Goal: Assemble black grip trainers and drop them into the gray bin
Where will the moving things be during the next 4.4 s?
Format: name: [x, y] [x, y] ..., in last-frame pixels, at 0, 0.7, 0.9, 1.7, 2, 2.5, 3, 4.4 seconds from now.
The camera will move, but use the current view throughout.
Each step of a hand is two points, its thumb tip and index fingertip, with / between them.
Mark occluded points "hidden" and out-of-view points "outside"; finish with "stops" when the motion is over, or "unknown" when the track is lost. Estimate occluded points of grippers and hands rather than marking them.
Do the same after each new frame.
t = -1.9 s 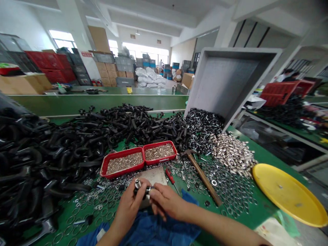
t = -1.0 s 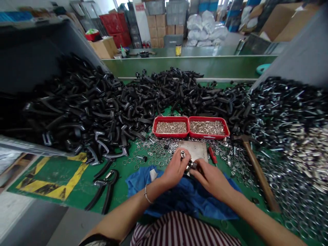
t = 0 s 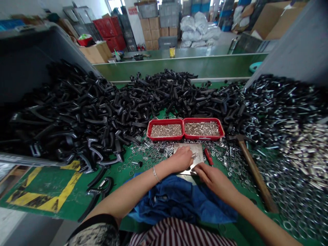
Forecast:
wooden-handled hammer: [254, 171] [253, 166] [254, 167] [226, 171] [225, 172] [224, 172] [213, 170] [227, 177]
black grip handle with spring: [189, 163] [181, 160] [181, 160] [186, 161] [186, 162] [186, 164] [186, 163] [194, 182]
left hand: [194, 159]/[191, 158] [194, 128]/[194, 129] [195, 126]/[196, 125] [189, 151]/[185, 154] [189, 151]/[184, 154] [193, 154]/[187, 153] [191, 171]/[187, 147] unknown
right hand: [196, 170]/[197, 175] [248, 165]/[251, 160] [246, 161]/[249, 157] [219, 173]/[217, 166] [218, 173]/[215, 165] [218, 175]/[215, 165] [210, 172]/[206, 166] [197, 161]/[194, 167]

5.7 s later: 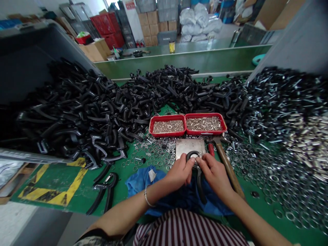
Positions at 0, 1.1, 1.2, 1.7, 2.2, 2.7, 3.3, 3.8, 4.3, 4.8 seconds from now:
wooden-handled hammer: [229, 167] [229, 167] [229, 167] [229, 167] [229, 167] [229, 167] [227, 169] [227, 167] [233, 174] [239, 153]
black grip handle with spring: [199, 182] [190, 165] [190, 165] [190, 165] [190, 165] [190, 165] [191, 165] [196, 162] [196, 162] [186, 154]
black hooked grip handle: [191, 156] [187, 152] [186, 153] [183, 156] [183, 156] [188, 150] [192, 149] [188, 150] [188, 150] [195, 160]
left hand: [194, 158]/[192, 164] [193, 158]/[185, 148] [193, 150]/[185, 144] [194, 124]/[193, 125] [192, 128]/[193, 127] [190, 151]/[189, 154] [193, 156]/[191, 157] [196, 167]/[194, 157] [193, 164]/[194, 156] [188, 157]/[185, 147]
right hand: [197, 159]/[202, 166] [201, 136]/[200, 134] [205, 129]/[205, 130] [198, 122]/[198, 123] [203, 138]/[200, 137] [199, 146]/[200, 150] [219, 153]/[224, 153] [220, 160]/[218, 152] [226, 162]/[222, 154] [217, 152]/[219, 152]

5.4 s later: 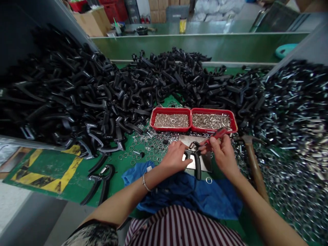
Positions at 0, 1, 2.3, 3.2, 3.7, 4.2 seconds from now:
red-handled screwdriver: [214, 138] [204, 144] hidden hidden hidden [225, 154]
left hand: [192, 160]/[189, 150] [191, 161]/[188, 150] [164, 118]/[165, 119] [168, 118]/[169, 120] [191, 152]/[189, 152] [190, 155]/[192, 152]
right hand: [212, 138]/[213, 138] [199, 145]/[205, 142] [182, 119]/[183, 121] [182, 117]/[181, 119] [207, 145]/[208, 146] [198, 154]/[196, 155]

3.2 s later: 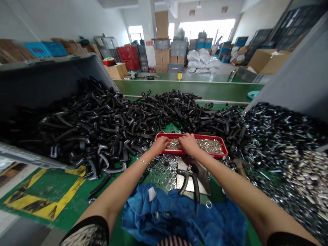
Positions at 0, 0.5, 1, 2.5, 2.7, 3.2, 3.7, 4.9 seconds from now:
wooden-handled hammer: [243, 175] [243, 175] [243, 175] [251, 191] [221, 192] [219, 185] [226, 194] [214, 177]
left hand: [169, 142]/[170, 145] [190, 174]/[187, 174] [189, 177]/[191, 174] [168, 142]/[168, 143] [169, 141]/[170, 142] [178, 158]/[180, 159] [191, 163]/[191, 164] [191, 180]/[192, 177]
right hand: [180, 142]/[180, 144] [202, 166]/[203, 168] [196, 176]/[195, 177] [243, 186]/[242, 179] [223, 197]/[218, 188] [213, 187]/[210, 188] [219, 182]/[217, 187] [211, 174]/[213, 180]

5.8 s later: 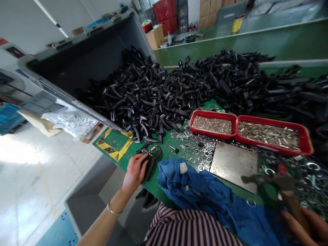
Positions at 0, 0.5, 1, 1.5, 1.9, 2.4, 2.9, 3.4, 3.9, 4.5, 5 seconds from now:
wooden-handled hammer: [274, 193] [268, 204] [269, 198] [268, 197] [269, 198] [273, 202] [295, 230] stops
black grip handle with spring: [144, 159] [144, 161] [154, 155] stops
black hooked grip handle: [150, 164] [147, 161] [155, 159] stops
black grip handle: hidden hidden hidden [175, 133] [182, 131] [184, 129] [182, 127] [184, 147] [226, 176] [228, 166] [236, 159]
silver metal spring: hidden hidden hidden hidden hidden hidden hidden hidden outside outside [253, 168]
left hand: [147, 163]/[149, 154] [146, 164]/[146, 162] [153, 143]/[158, 140] [179, 137]/[180, 137] [181, 135]/[186, 132] [183, 128]/[183, 129] [183, 130]/[182, 129] [192, 142]/[192, 139] [243, 181]/[244, 177] [247, 170]/[242, 166] [257, 168]/[250, 164]

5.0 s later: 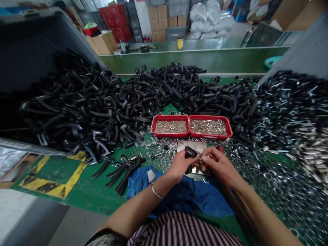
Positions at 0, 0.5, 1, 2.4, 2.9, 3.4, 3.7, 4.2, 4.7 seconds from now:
black grip handle: [190, 153] [187, 158] [184, 153] [183, 158] [186, 160] [193, 161] [191, 162] [191, 162] [178, 157]
silver metal spring: [200, 156] [202, 159] [206, 156] [180, 151] [182, 154] [190, 155] [188, 155] [189, 158] [171, 143]
blue cloth: [179, 193] [179, 193] [179, 193] [175, 195] [169, 190] [167, 192] [167, 192] [167, 192] [172, 195]
silver metal ring: [206, 180] [206, 180] [206, 180] [209, 172] [204, 168] [202, 163] hidden hidden hidden
left hand: [202, 156]/[200, 154] [198, 162]/[197, 159] [186, 158]/[187, 148] [187, 152]/[188, 157] [188, 155]/[191, 157] [198, 158]/[200, 158] [194, 157]/[196, 157] [196, 160]/[198, 160] [179, 143]/[182, 148]
right hand: [203, 156]/[204, 157] [203, 159]/[200, 156] [206, 157]/[205, 154] [210, 175]/[210, 177] [206, 172]/[207, 174] [203, 161]/[200, 158] [198, 164]/[197, 164] [195, 166]/[195, 165] [209, 204]/[207, 202]

